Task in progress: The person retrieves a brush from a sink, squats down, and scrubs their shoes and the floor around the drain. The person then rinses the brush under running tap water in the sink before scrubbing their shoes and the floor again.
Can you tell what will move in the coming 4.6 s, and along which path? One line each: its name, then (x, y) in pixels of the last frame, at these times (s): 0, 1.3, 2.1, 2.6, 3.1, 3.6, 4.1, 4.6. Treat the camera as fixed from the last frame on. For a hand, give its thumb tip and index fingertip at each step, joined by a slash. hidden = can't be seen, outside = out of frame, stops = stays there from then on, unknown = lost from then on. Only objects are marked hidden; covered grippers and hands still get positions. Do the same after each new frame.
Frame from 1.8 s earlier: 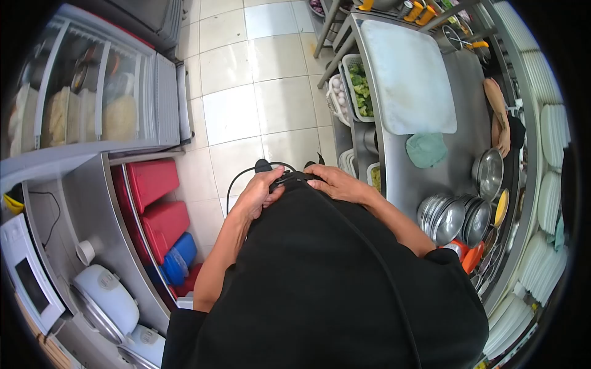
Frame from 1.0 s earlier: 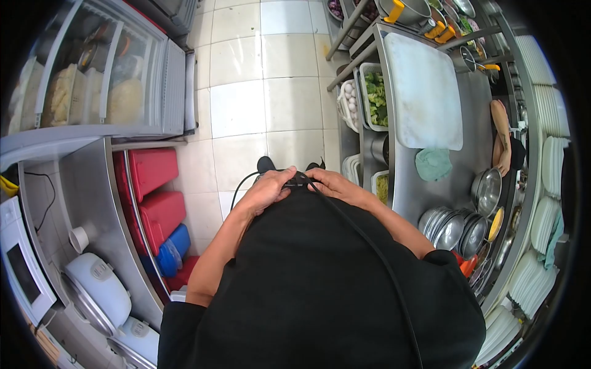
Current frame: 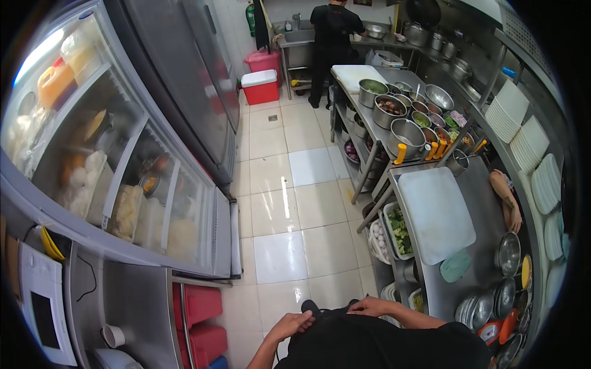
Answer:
left hand: (309, 310)/(312, 320) (269, 285)/(273, 290) (227, 133)/(229, 138) (243, 135)/(247, 138) (241, 66)/(242, 69) (239, 94)/(241, 96) (240, 68)/(241, 71) (243, 78)/(244, 80)
right hand: (349, 314)/(349, 314) (318, 210)/(321, 220) (314, 138)/(314, 141) (295, 112)/(295, 117) (285, 85)/(283, 87) (274, 59)/(276, 59) (274, 26)/(276, 25) (282, 27)/(283, 27)

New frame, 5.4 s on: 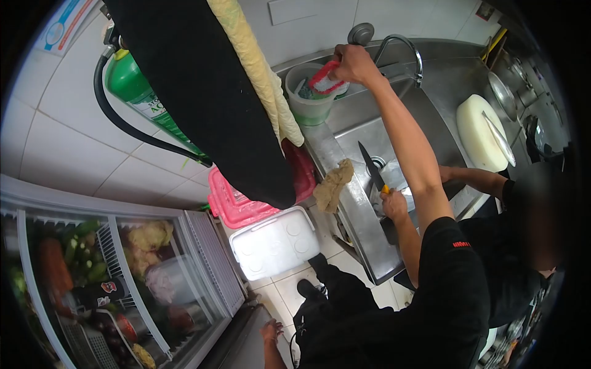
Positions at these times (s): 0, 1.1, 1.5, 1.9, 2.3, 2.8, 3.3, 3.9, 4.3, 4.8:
red scrub brush with white bristles: (327, 78) (330, 81) (308, 182) (284, 276) (266, 335) (276, 334) (293, 314) (301, 298) (316, 278) (311, 289)
left hand: (273, 320)/(275, 320) (269, 283)/(271, 284) (279, 299)/(281, 300) (286, 315)/(287, 315) (278, 337)/(285, 328) (272, 337)/(275, 329) (288, 312)/(290, 311) (305, 299)/(299, 297) (321, 278)/(317, 274) (316, 289)/(312, 284)
right hand: (336, 73)/(342, 60) (338, 91)/(346, 78) (342, 83)/(353, 80) (350, 108)/(354, 105) (289, 321)/(287, 315) (285, 336)/(287, 336) (347, 325)/(352, 320) (338, 323)/(336, 313) (327, 316)/(328, 300) (329, 318)/(332, 303)

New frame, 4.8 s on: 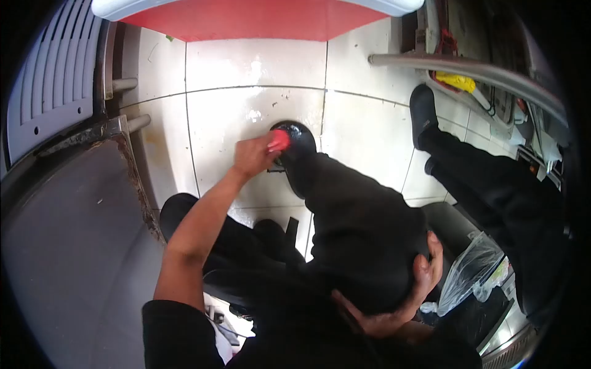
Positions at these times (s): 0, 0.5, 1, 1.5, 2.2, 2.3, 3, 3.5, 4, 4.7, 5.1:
red scrub brush with white bristles: (275, 142) (287, 133) (317, 120) (299, 125) (311, 122) (312, 120) (284, 132) (299, 123) (310, 136) (319, 141) (311, 134)
left hand: (285, 149)/(282, 132) (293, 140)/(289, 123) (322, 128)/(317, 112) (304, 132)/(297, 116) (317, 132)/(309, 114) (318, 132)/(308, 115) (290, 125)/(272, 130) (311, 132)/(296, 123) (318, 145)/(315, 130) (337, 153)/(329, 140) (326, 142)/(317, 133)
right hand: (337, 294)/(426, 254) (346, 261)/(419, 245) (337, 286)/(429, 251) (352, 282)/(431, 253) (358, 287)/(435, 254) (348, 280)/(431, 249) (335, 286)/(420, 251) (349, 283)/(434, 249) (349, 285)/(435, 249) (345, 289)/(429, 254) (344, 286)/(431, 254)

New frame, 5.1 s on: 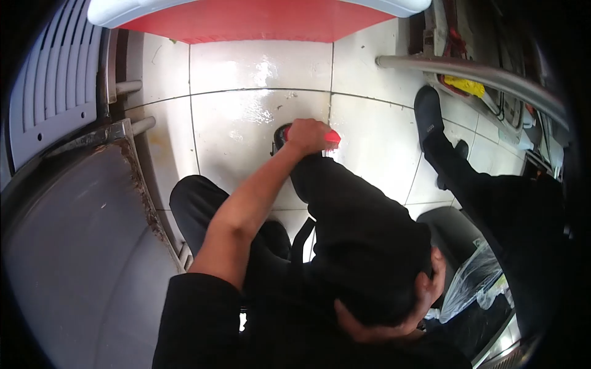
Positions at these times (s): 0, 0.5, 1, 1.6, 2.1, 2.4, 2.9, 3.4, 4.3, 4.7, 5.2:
red scrub brush with white bristles: (316, 137) (278, 131) (277, 130) (315, 140) (269, 136) (319, 140) (281, 129) (298, 133) (307, 118) (284, 113) (281, 141)
left hand: (332, 146)/(322, 137) (291, 136)/(281, 128) (289, 138)/(280, 130) (325, 149)/(319, 138) (291, 141)/(283, 133) (329, 145)/(324, 137) (296, 134)/(287, 126) (307, 136)/(298, 130) (322, 121)/(304, 118) (292, 103)/(276, 122) (288, 128)/(276, 142)
right hand: (341, 299)/(428, 276) (343, 297)/(429, 269) (341, 292)/(430, 270) (339, 298)/(429, 276) (341, 290)/(430, 267) (333, 296)/(424, 274) (345, 294)/(435, 270) (347, 294)/(436, 268) (341, 294)/(430, 270) (342, 283)/(407, 284) (348, 300)/(430, 271)

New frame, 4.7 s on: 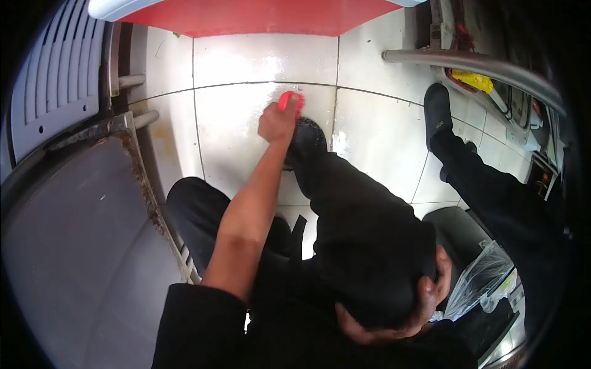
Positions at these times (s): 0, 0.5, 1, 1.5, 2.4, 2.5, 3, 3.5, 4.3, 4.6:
red scrub brush with white bristles: (288, 106) (285, 135) (282, 105) (284, 139) (301, 116) (294, 116) (304, 118) (309, 121) (281, 128) (305, 131)
left hand: (297, 96)/(280, 116) (292, 122)/(280, 136) (287, 95)/(276, 113) (287, 120)/(281, 138) (313, 118)/(294, 119) (310, 118)/(292, 119) (321, 131)/(307, 121) (325, 129)/(313, 119) (296, 134)/(282, 126) (315, 139)/(302, 133)
right hand: (343, 283)/(413, 287) (349, 301)/(439, 272) (343, 294)/(435, 267) (347, 297)/(441, 265) (359, 296)/(448, 260) (359, 291)/(453, 257) (362, 294)/(456, 260) (357, 297)/(447, 264) (352, 294)/(445, 270) (349, 281)/(436, 266)

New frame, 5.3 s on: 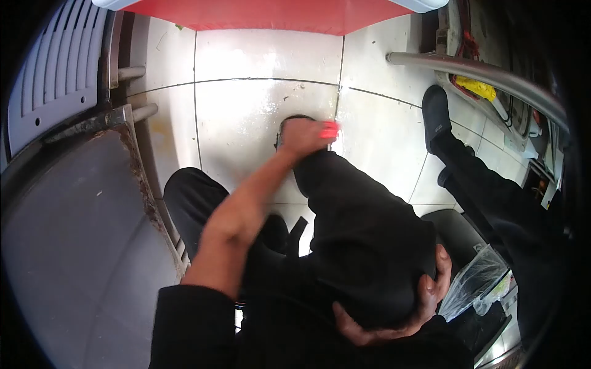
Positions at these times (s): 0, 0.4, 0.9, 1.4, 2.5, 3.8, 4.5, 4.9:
red scrub brush with white bristles: (322, 132) (296, 126) (289, 120) (294, 104) (297, 104) (329, 131) (325, 132) (318, 126)
left hand: (337, 139)/(327, 127) (308, 133)/(298, 123) (305, 124)/(291, 114) (304, 97)/(284, 110) (310, 104)/(290, 110) (341, 146)/(335, 131) (334, 144)/(322, 131) (331, 136)/(320, 123)
right hand: (338, 302)/(431, 278) (356, 298)/(449, 273) (348, 296)/(437, 281) (344, 298)/(435, 279) (344, 303)/(413, 291) (358, 303)/(442, 272) (353, 301)/(439, 271) (352, 308)/(437, 281)

